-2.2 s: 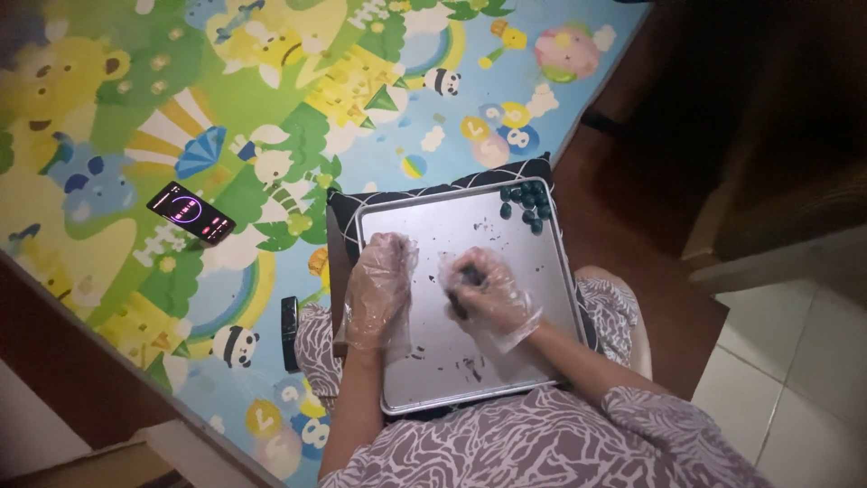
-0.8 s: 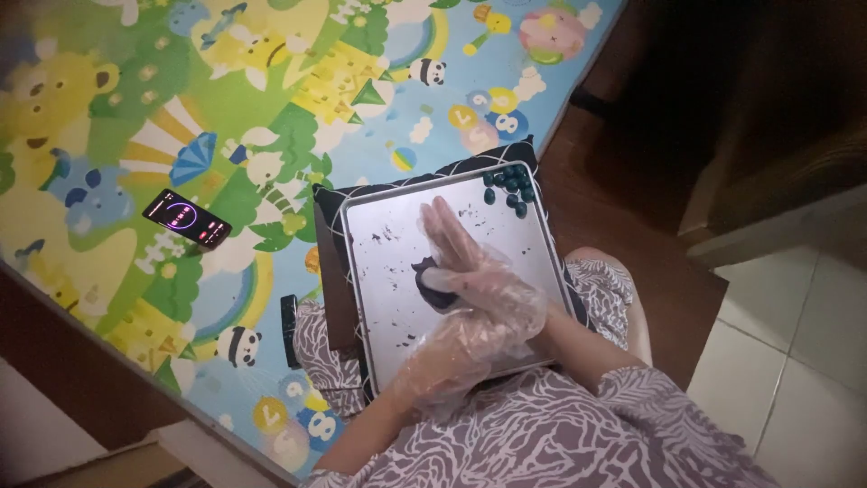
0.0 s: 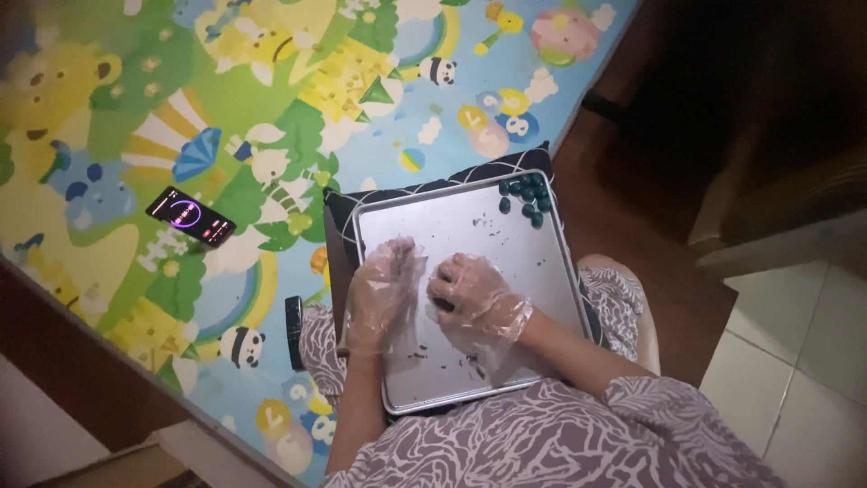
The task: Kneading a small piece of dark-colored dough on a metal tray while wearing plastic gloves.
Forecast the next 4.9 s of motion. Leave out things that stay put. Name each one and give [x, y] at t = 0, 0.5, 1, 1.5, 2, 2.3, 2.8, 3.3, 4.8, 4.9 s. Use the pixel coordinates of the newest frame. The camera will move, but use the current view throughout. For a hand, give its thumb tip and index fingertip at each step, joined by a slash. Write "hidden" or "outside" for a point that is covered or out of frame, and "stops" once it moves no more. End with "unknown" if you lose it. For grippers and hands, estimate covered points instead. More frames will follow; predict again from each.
dark dough lump: [447, 293] [473, 292] [464, 292] [454, 293] [450, 292] [447, 296] [453, 287] [452, 301] [443, 302] [441, 295]
right hand: [437, 306]/[440, 294] [463, 304]/[457, 288] [446, 310]/[427, 296] [481, 330]/[457, 311] [462, 301]/[457, 303] [435, 328]/[420, 274] [445, 291]/[434, 278] [440, 293]/[433, 271] [427, 334]/[413, 288] [420, 339]/[420, 288]

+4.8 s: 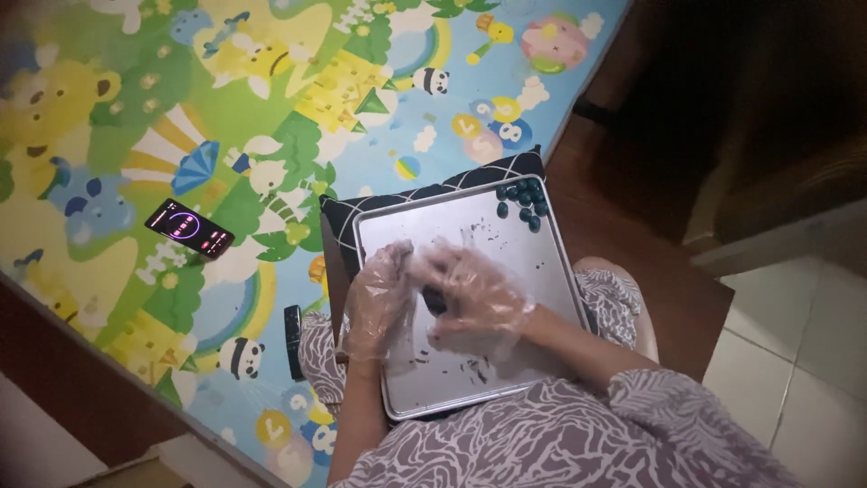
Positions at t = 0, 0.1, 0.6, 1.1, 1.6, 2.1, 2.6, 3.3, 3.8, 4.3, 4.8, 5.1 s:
dark dough lump: [438, 297] [437, 291] [453, 285] [434, 304] [431, 290] [437, 287] [433, 290] [453, 270] [443, 301] [448, 291] [441, 289] [462, 307]
left hand: [412, 268]/[413, 247] [409, 265]/[410, 245] [412, 255]/[411, 246] [405, 260]/[405, 249] [405, 260]/[404, 251] [409, 258]/[407, 244] [410, 265]/[409, 248] [415, 263]/[407, 255] [404, 256]/[404, 257] [406, 262]/[404, 266] [413, 263]/[412, 256] [497, 333]/[483, 305]
right hand: [423, 330]/[410, 286] [416, 335]/[417, 288] [438, 297]/[432, 285] [441, 304]/[418, 283] [455, 291]/[436, 279] [429, 307]/[445, 314] [425, 314]/[412, 275] [436, 287]/[430, 265] [442, 299]/[423, 275] [478, 311]/[448, 296] [453, 314]/[444, 323] [495, 263]/[480, 221]

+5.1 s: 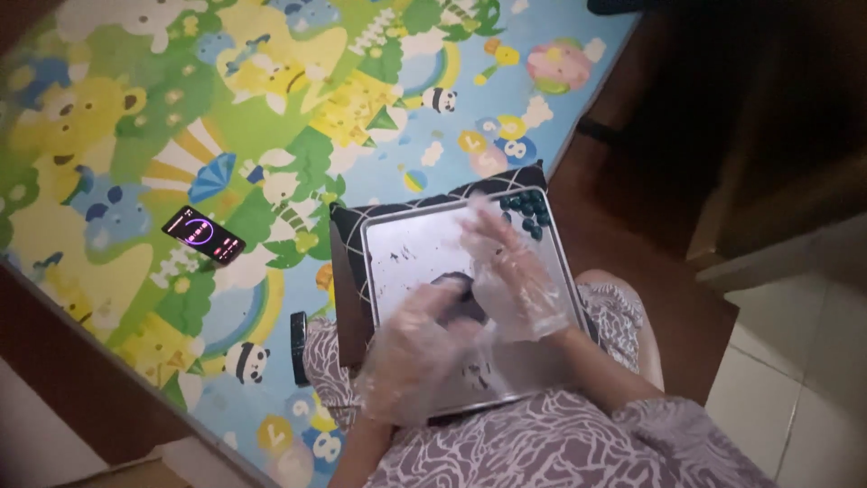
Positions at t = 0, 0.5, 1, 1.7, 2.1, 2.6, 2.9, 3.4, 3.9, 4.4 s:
dark dough lump: [457, 296] [457, 296] [444, 302] [461, 307] [459, 301] [456, 293] [449, 291] [451, 290] [443, 299] [475, 268]
left hand: [490, 323]/[478, 298] [490, 362]/[489, 360] [426, 258]/[429, 259] [425, 246]/[427, 243] [429, 251]/[426, 244] [422, 253]/[419, 244] stops
right hand: [490, 259]/[477, 222] [443, 302]/[453, 210] [425, 332]/[420, 298] [441, 316]/[440, 302] [456, 286]/[446, 274] [465, 285]/[452, 274] [451, 297]/[454, 300] [457, 291]/[451, 296] [432, 331]/[423, 292] [453, 281]/[454, 244]

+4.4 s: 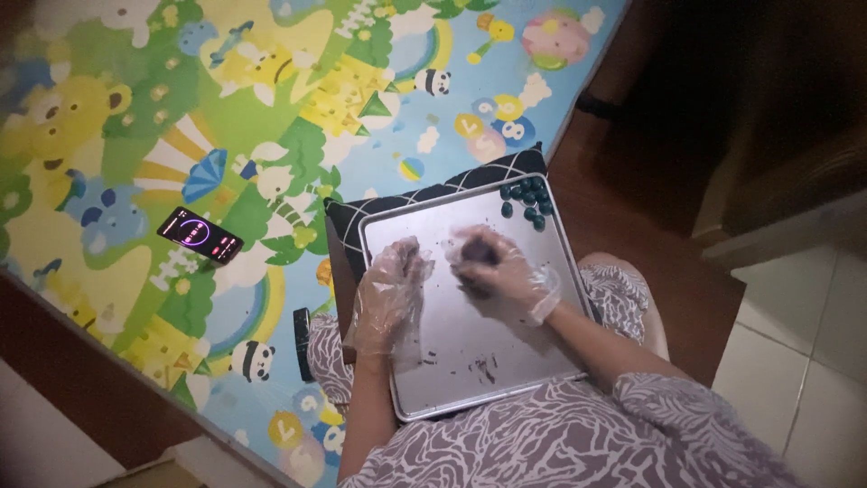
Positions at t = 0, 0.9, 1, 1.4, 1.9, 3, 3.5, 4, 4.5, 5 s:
dark dough lump: [477, 263] [452, 283] [450, 281] [443, 279] [445, 293] [443, 303] [448, 291] [447, 293] [441, 301] [477, 270]
right hand: [455, 277]/[454, 239] [471, 304]/[453, 295] [473, 290]/[474, 292] [458, 303]/[455, 308] [432, 332]/[417, 280] [439, 303]/[420, 280] [460, 321]/[448, 298] [455, 312]/[453, 300] [425, 328]/[412, 294] [455, 285]/[453, 284]

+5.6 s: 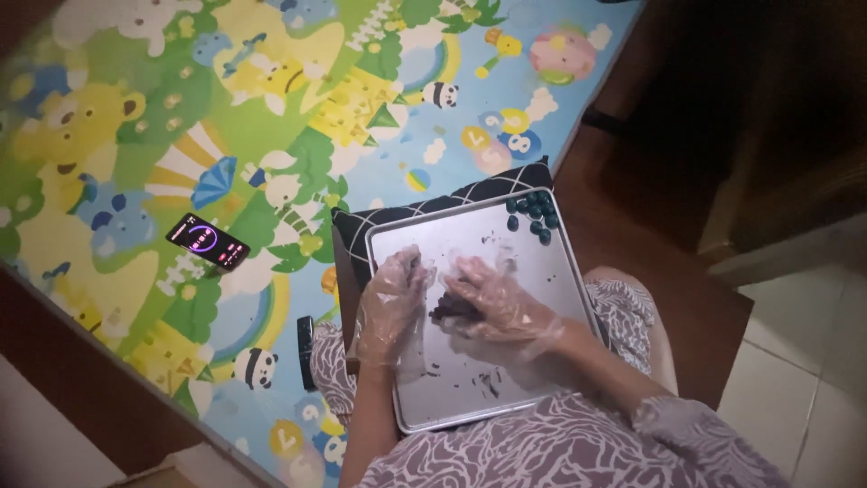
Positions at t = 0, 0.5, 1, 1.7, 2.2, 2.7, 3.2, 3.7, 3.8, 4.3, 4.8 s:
dark dough lump: [458, 308] [450, 300] [453, 317] [446, 311] [470, 311] [463, 308] [447, 301] [444, 313] [445, 310] [469, 286] [459, 313]
right hand: [462, 333]/[443, 281] [450, 338]/[446, 310] [462, 333]/[455, 296] [438, 298]/[431, 297] [483, 311]/[472, 301] [491, 307]/[486, 305] [452, 310]/[454, 311] [435, 368]/[402, 287] [424, 351]/[404, 293] [455, 305]/[451, 294] [464, 320]/[455, 291]

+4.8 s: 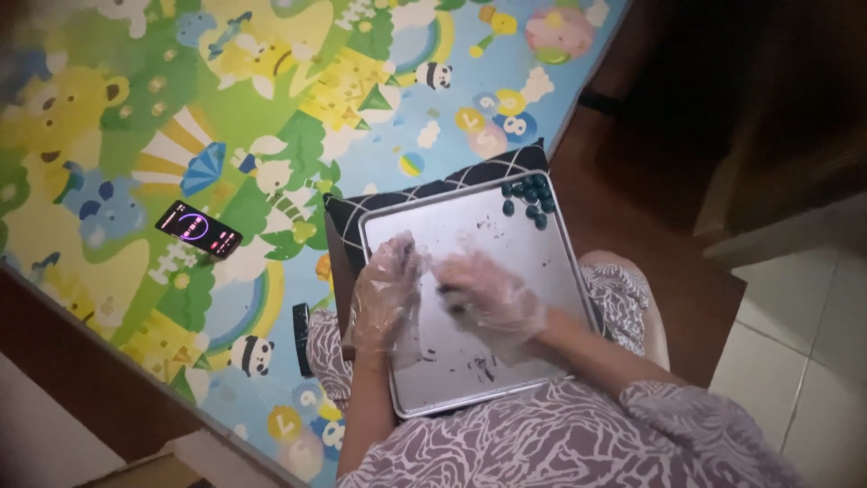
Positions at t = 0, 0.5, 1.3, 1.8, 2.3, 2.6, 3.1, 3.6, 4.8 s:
dark dough lump: [454, 297] [450, 277] [441, 291] [441, 291] [456, 301] [449, 298] [483, 272] [453, 289] [449, 294]
left hand: [421, 244]/[412, 234] [408, 245]/[401, 228] [431, 299]/[428, 281] [498, 345]/[504, 305] [423, 319]/[418, 297] [437, 233]/[430, 235] [430, 234]/[427, 237] [432, 235]/[423, 236] [431, 237]/[429, 230]
right hand: [458, 303]/[449, 275] [470, 305]/[448, 259] [480, 240]/[482, 201] [481, 287]/[482, 209] [442, 299]/[424, 260] [439, 317]/[441, 298] [461, 275]/[452, 265] [458, 314]/[424, 279] [438, 337]/[414, 268]

